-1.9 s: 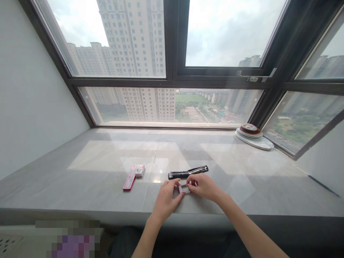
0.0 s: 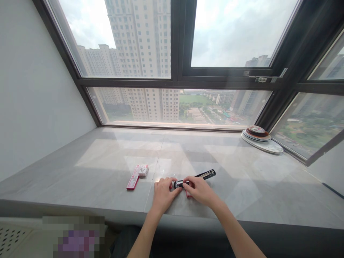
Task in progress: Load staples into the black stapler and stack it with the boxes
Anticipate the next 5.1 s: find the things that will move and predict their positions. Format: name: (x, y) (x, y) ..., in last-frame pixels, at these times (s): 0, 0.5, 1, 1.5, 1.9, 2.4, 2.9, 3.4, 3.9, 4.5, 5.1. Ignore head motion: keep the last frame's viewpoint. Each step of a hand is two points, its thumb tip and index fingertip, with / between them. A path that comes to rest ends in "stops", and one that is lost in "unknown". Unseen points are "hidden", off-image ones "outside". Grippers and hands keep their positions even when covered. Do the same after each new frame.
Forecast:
black stapler: (193, 179) (191, 181) (193, 179) (201, 185) (194, 184) (193, 184) (193, 185) (194, 185) (192, 185) (193, 184) (200, 185)
pink staple box: (189, 194) (189, 194) (189, 194) (184, 189) (192, 194) (192, 194) (192, 194) (192, 194) (192, 194) (192, 194) hidden
pink staple box: (132, 182) (132, 182) (132, 182) (132, 182) (132, 182) (155, 192) (189, 189) (189, 194) (189, 194) (189, 194) (197, 195)
pink staple box: (137, 171) (137, 171) (137, 171) (137, 171) (137, 171) (137, 171) (137, 171) (136, 175) (186, 188) (187, 187) (194, 188)
small white box: (144, 170) (144, 170) (144, 170) (144, 170) (144, 170) (144, 170) (144, 170) (144, 170) (144, 170) (147, 170) (191, 176)
left hand: (180, 188)/(179, 183) (181, 188)/(179, 182) (181, 194)/(189, 186) (179, 196)/(183, 176) (168, 183)/(167, 174) (157, 202)/(156, 184) (193, 201)/(193, 179) (138, 179)/(138, 170) (189, 198)/(189, 180) (150, 167)/(147, 167) (191, 174)/(188, 175)
right hand: (185, 183)/(185, 186) (200, 176)/(199, 173) (195, 180)/(196, 177) (204, 184)/(201, 180) (195, 184)/(196, 178) (195, 184)/(197, 177) (195, 185)/(195, 185) (195, 185)/(195, 186) (194, 185)/(195, 187) (192, 198)/(198, 183) (198, 200)/(196, 188)

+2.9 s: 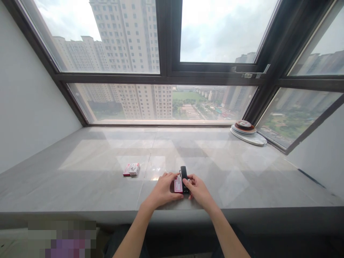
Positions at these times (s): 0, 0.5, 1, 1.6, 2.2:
pink staple box: (178, 184) (177, 188) (177, 188) (177, 188) (185, 189)
pink staple box: (127, 170) (126, 174) (176, 183) (177, 182) (185, 183)
small white box: (134, 169) (134, 169) (134, 169) (138, 168) (182, 171)
left hand: (183, 195)/(183, 174) (128, 179)/(128, 169) (179, 192)/(179, 175) (140, 165)/(138, 166) (182, 169)/(179, 170)
right hand: (185, 179)/(185, 179) (185, 180)/(186, 181) (184, 180)/(185, 181) (182, 192)/(189, 177) (188, 193)/(187, 182)

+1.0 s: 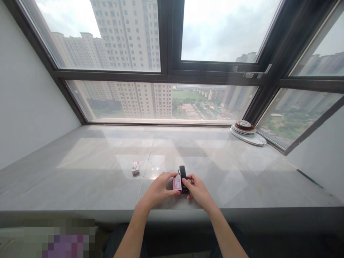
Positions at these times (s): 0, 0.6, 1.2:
black stapler: (183, 179) (184, 179) (191, 178)
pink staple box: (177, 191) (177, 191) (186, 189)
pink staple box: (177, 183) (178, 182) (185, 183)
small white box: (135, 168) (138, 167) (182, 171)
left hand: (180, 192)/(179, 175) (140, 164)/(138, 165) (182, 169)/(179, 170)
right hand: (185, 179)/(185, 181) (182, 192)/(189, 177) (188, 193)/(187, 182)

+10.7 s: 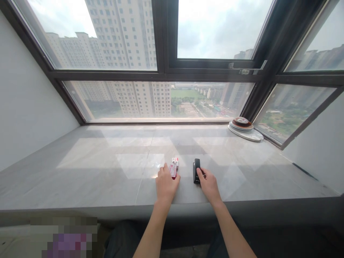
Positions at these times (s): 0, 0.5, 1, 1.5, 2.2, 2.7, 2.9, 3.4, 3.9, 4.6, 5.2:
pink staple box: (173, 176) (170, 175) (171, 175) (180, 183) (178, 186) (179, 186) (183, 185) (176, 186) (169, 187) (188, 184) (185, 187)
pink staple box: (173, 173) (150, 168) stops
pink staple box: (173, 170) (150, 164) (141, 181) stops
left hand: (176, 174)/(167, 163) (152, 167)/(147, 164) (170, 175)/(169, 171) (180, 189)/(179, 178) (179, 191)/(180, 178) (178, 192)/(177, 184) (176, 191)/(177, 184) (176, 190)/(177, 183) (174, 191)/(177, 183) (190, 189)/(186, 181) (173, 188)/(170, 190)
right hand: (199, 169)/(197, 169) (201, 170)/(199, 170) (200, 171)/(198, 170) (196, 172)/(191, 166) (207, 160)/(203, 160) (185, 181)/(188, 188) (191, 180)/(193, 184) (177, 172)/(177, 174) (171, 185)/(173, 186) (191, 180)/(191, 182) (194, 180)/(197, 186)

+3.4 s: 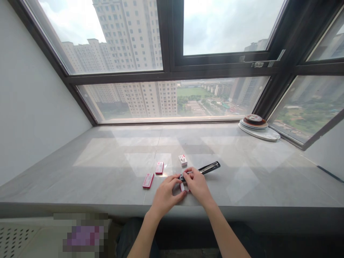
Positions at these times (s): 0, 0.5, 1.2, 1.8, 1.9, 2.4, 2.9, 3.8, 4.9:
black stapler: (200, 171) (200, 171) (200, 171) (200, 171) (200, 171) (199, 171) (188, 174) (198, 176) (146, 171)
pink staple box: (184, 188) (176, 189) (196, 187) (193, 190) (192, 190) (193, 189) (193, 189) (166, 178) hidden
small white box: (183, 160) (183, 160) (183, 160) (183, 160) (183, 160) (183, 160) (183, 160) (183, 160) (140, 165)
left hand: (184, 192)/(185, 185) (181, 193)/(184, 185) (198, 191)/(194, 183) (180, 190)/(177, 192) (181, 188)/(179, 194) (191, 184)/(189, 180) (197, 192)/(193, 186) (169, 177)/(164, 163) (141, 172)/(144, 164)
right hand: (185, 173)/(185, 175) (179, 186)/(180, 188) (199, 182)/(200, 185) (202, 182)/(205, 189) (201, 184)/(205, 193) (213, 168)/(212, 163) (188, 176)/(190, 173) (194, 171)/(196, 171) (145, 170)/(145, 168)

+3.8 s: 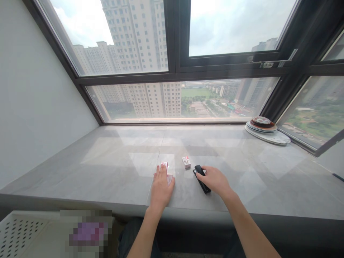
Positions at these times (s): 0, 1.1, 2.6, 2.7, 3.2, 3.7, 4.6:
black stapler: (202, 179) (150, 171) stops
pink staple box: (169, 179) hidden (140, 177) stops
pink staple box: (164, 166) hidden (139, 165) stops
small white box: (187, 163) (144, 165) stops
left hand: (173, 178)/(167, 164) (145, 173)/(148, 164) unknown
right hand: (198, 173)/(200, 173) (149, 170)/(149, 169) unknown

